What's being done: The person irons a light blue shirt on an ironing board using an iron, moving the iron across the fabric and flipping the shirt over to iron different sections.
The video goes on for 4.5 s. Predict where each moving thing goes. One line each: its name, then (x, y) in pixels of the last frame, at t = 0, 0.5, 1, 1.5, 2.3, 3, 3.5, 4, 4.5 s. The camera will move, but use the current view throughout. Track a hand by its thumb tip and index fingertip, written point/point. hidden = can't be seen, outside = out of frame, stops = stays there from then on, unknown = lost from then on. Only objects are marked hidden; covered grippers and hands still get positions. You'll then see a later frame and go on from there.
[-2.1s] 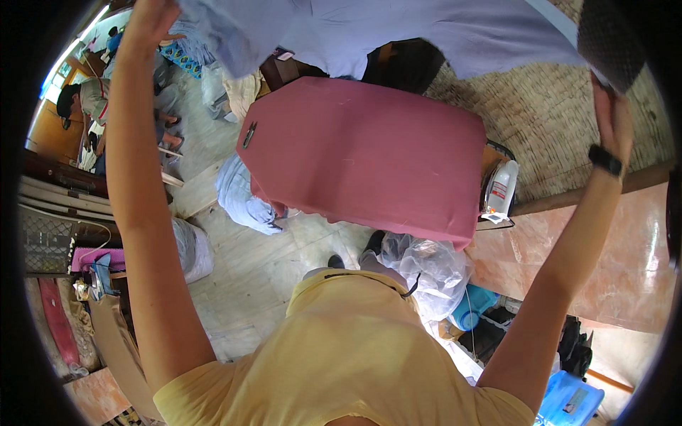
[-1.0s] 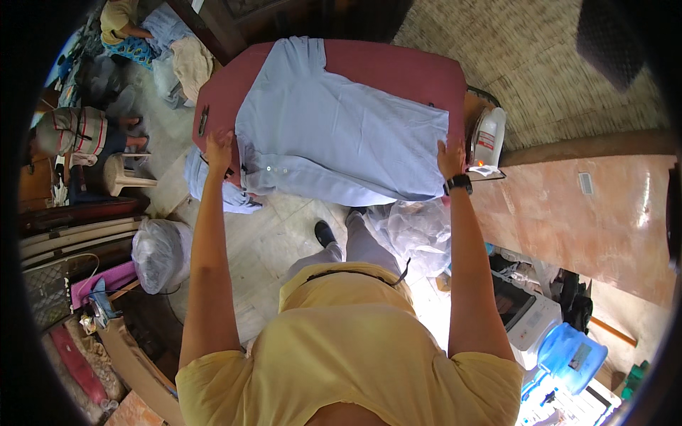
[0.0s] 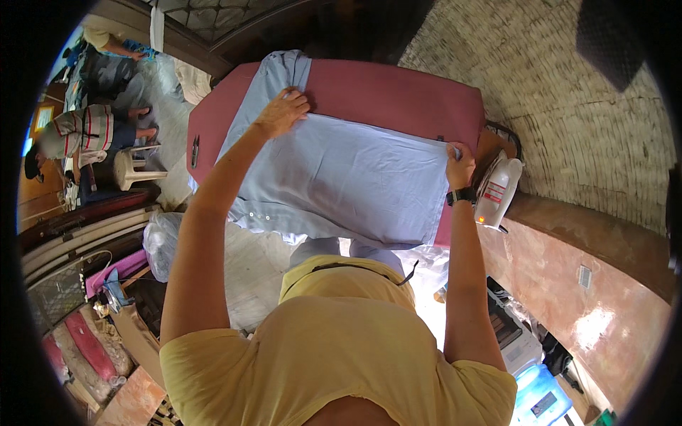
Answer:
light blue shirt: (336, 176) (333, 166) (331, 169) (327, 166) (349, 164) (363, 174) (368, 176) (375, 178) (364, 159)
left hand: (304, 116)/(308, 106) (311, 108)/(322, 96) (339, 109)/(339, 106) (323, 86)/(321, 79) (376, 99)/(377, 88) (442, 131)/(442, 123) (443, 130)/(444, 125) (447, 127)/(445, 123) (431, 197)/(440, 186)
right hand: (448, 147)/(453, 146) (393, 131)/(394, 119) (351, 132)/(354, 118) (376, 125)/(378, 114) (450, 169)/(463, 165) (432, 199)/(439, 199) (436, 201)/(441, 205) (440, 211)/(447, 213) (435, 219)/(445, 210)

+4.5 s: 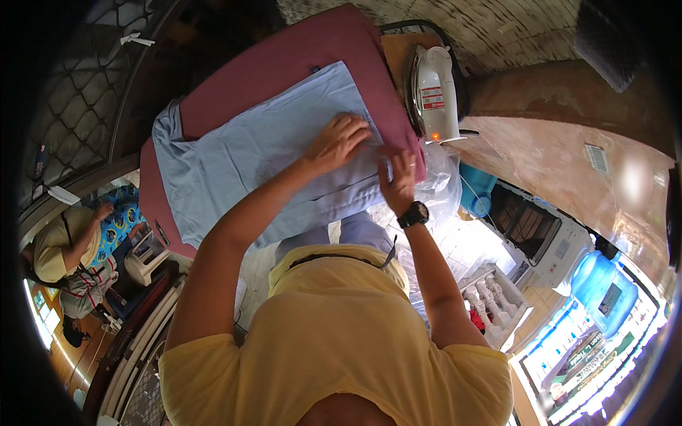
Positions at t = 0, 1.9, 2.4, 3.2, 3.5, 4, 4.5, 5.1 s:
light blue shirt: (272, 154) (295, 168) (270, 160) (286, 174) (285, 170) (270, 170) (281, 177) (260, 177)
white clothes iron: (435, 95) (435, 95) (435, 95) (388, 182) (377, 148) (355, 97) (365, 122) (296, 101)
left hand: (367, 142)/(369, 127) (351, 74)/(342, 65) (379, 182)/(390, 169) (370, 102)/(375, 94) (343, 71)/(333, 61) (257, 79)/(256, 76) (289, 94)/(275, 92) (205, 133)/(202, 134)
right hand: (385, 162)/(390, 147) (394, 176)/(402, 180) (433, 103)/(456, 102) (375, 188)/(398, 188) (366, 151)/(390, 152) (339, 86)/(373, 89) (354, 125)/(371, 110) (287, 119)/(294, 88)

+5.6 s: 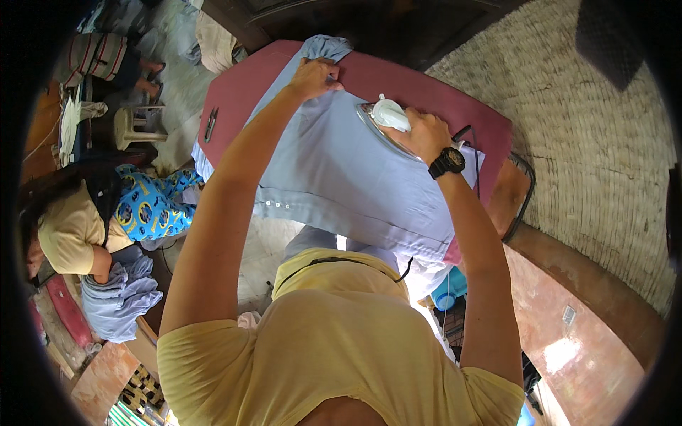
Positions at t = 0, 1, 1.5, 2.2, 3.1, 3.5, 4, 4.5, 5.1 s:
light blue shirt: (346, 165) (338, 160) (337, 172) (351, 181) (352, 150) (347, 163) (322, 176) (321, 178) (295, 177)
white clothes iron: (396, 124) (363, 122) (299, 134) (348, 153) (336, 199) (431, 217) (308, 154) (278, 141) (257, 134)
left hand: (341, 89)/(334, 79) (260, 110)/(252, 103) (258, 105)/(249, 103) (260, 107)/(247, 102) (247, 124)/(235, 113) (249, 127)/(237, 115) (239, 144)/(236, 136) (268, 99)/(261, 92) (238, 152)/(237, 142)
right hand: (386, 129)/(409, 120) (355, 132)/(370, 112) (283, 146)/(300, 129) (343, 151)/(349, 150) (324, 190)/(338, 204) (440, 212)/(445, 216) (291, 158)/(320, 145) (264, 144)/(296, 133) (243, 138)/(272, 126)

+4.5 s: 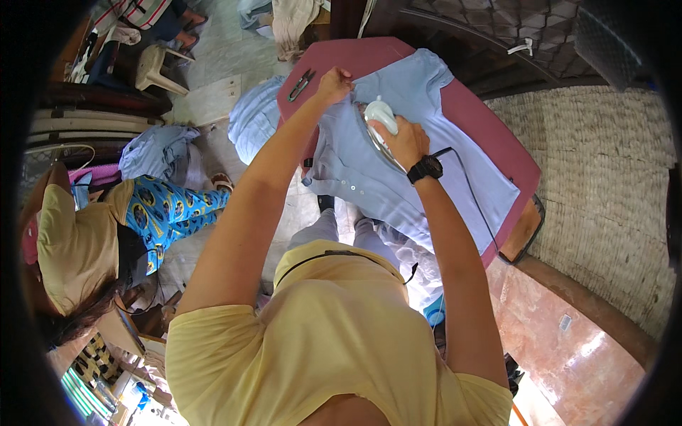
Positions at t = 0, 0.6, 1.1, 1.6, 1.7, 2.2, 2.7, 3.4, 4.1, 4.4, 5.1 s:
light blue shirt: (396, 176) (391, 166) (388, 168) (392, 170) (392, 171) (390, 172) (387, 170) (407, 137) (393, 170) (402, 144) (422, 151)
white clothes iron: (385, 128) (368, 114) (357, 110) (364, 109) (364, 108) (343, 120) (330, 112) (392, 146) (354, 118) (375, 167) (367, 119)
left hand: (353, 85)/(346, 76) (314, 124)/(316, 114) (308, 117)/(311, 114) (313, 116)/(306, 115) (312, 115)/(306, 115) (306, 116)/(301, 119) (297, 124)/(288, 128) (342, 88)/(339, 84) (321, 122)/(307, 121) (317, 124)/(305, 123) (329, 82)/(329, 79)
right hand: (371, 125)/(393, 127) (354, 111)/(375, 112) (342, 108)/(366, 108) (349, 104)/(373, 107) (349, 106)/(372, 107) (328, 124)/(349, 115) (316, 113)/(341, 109) (382, 151)/(399, 146) (343, 122)/(362, 117) (364, 178)/(379, 166) (352, 121)/(371, 118)

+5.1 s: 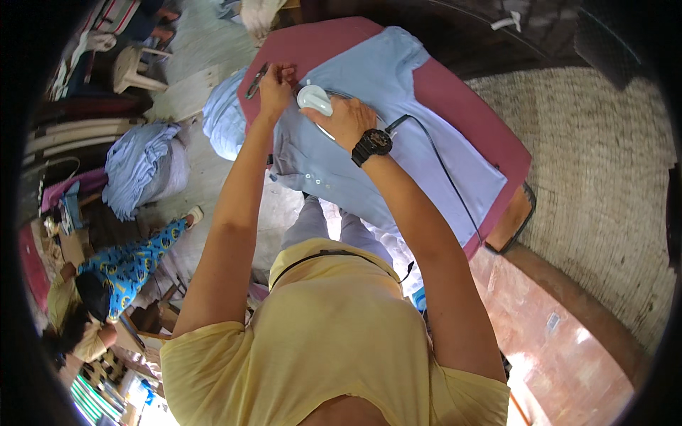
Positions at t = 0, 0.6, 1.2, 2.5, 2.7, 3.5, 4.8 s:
light blue shirt: (389, 138) (383, 155) (383, 146) stops
white clothes iron: (325, 109) (470, 217) (408, 182) (434, 194) (471, 209) (505, 208) (520, 239)
left hand: (290, 71)/(290, 68) (299, 90)/(287, 85) (287, 96)/(278, 92) (332, 104)/(334, 92) (400, 157)/(413, 143) (405, 164)/(417, 146) (250, 181)/(245, 174)
right hand: (306, 113)/(331, 107) (482, 211)/(476, 222) (393, 181)/(397, 182) (404, 195)/(417, 183) (446, 207)/(459, 200) (508, 189)/(502, 204) (510, 168)/(524, 168)

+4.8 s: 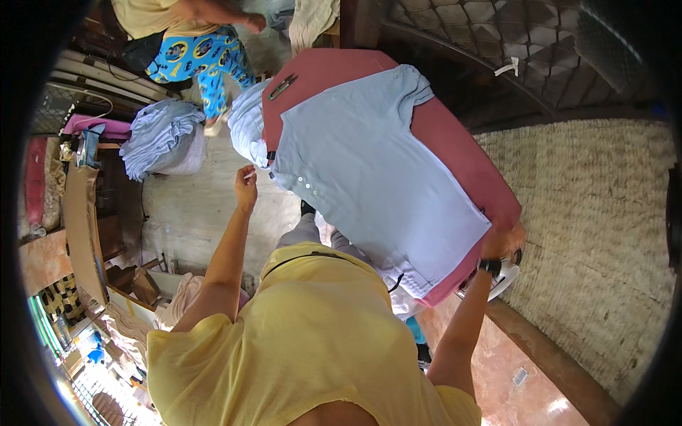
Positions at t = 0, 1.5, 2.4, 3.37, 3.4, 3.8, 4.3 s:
light blue shirt: (382, 176) (335, 171) (423, 235) (378, 216) (376, 211) (374, 207) (390, 203)
left hand: (254, 173)/(252, 166) (332, 222)/(345, 228) (260, 122)/(282, 122) (257, 213)/(256, 199) (258, 219)/(257, 207) (246, 214)/(243, 198) (352, 125)/(359, 106)
right hand: (497, 216)/(511, 218) (427, 204)/(387, 181) (612, 338)/(616, 315) (400, 334)/(397, 332) (390, 328)/(386, 328) (381, 312)/(384, 317) (412, 143)/(421, 144)

